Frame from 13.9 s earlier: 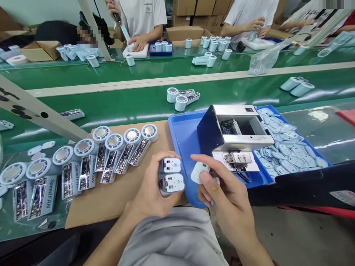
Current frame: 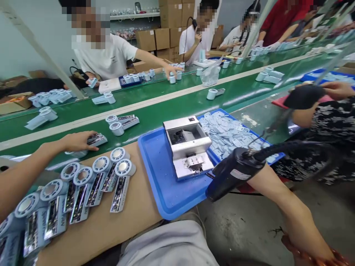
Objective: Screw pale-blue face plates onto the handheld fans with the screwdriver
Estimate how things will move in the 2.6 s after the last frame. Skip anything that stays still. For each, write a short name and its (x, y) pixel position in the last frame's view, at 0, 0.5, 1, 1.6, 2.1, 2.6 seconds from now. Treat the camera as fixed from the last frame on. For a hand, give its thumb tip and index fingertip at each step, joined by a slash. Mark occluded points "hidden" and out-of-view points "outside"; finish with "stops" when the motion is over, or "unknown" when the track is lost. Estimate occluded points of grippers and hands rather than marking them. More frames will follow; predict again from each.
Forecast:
pair of pale-blue handheld fans: (79, 150) (77, 161) (136, 203) (138, 199) (143, 205) (140, 196)
pale-blue face plate: hidden hidden (267, 218) (154, 191) (137, 194) (140, 187)
pale-blue face plate: hidden hidden (284, 218) (172, 197) (147, 183) (160, 172)
left hand: (105, 143)/(96, 135) (100, 163)/(85, 136) (149, 206)/(135, 180) (152, 204)/(135, 181) (152, 212)/(130, 193) (152, 202)/(131, 191)

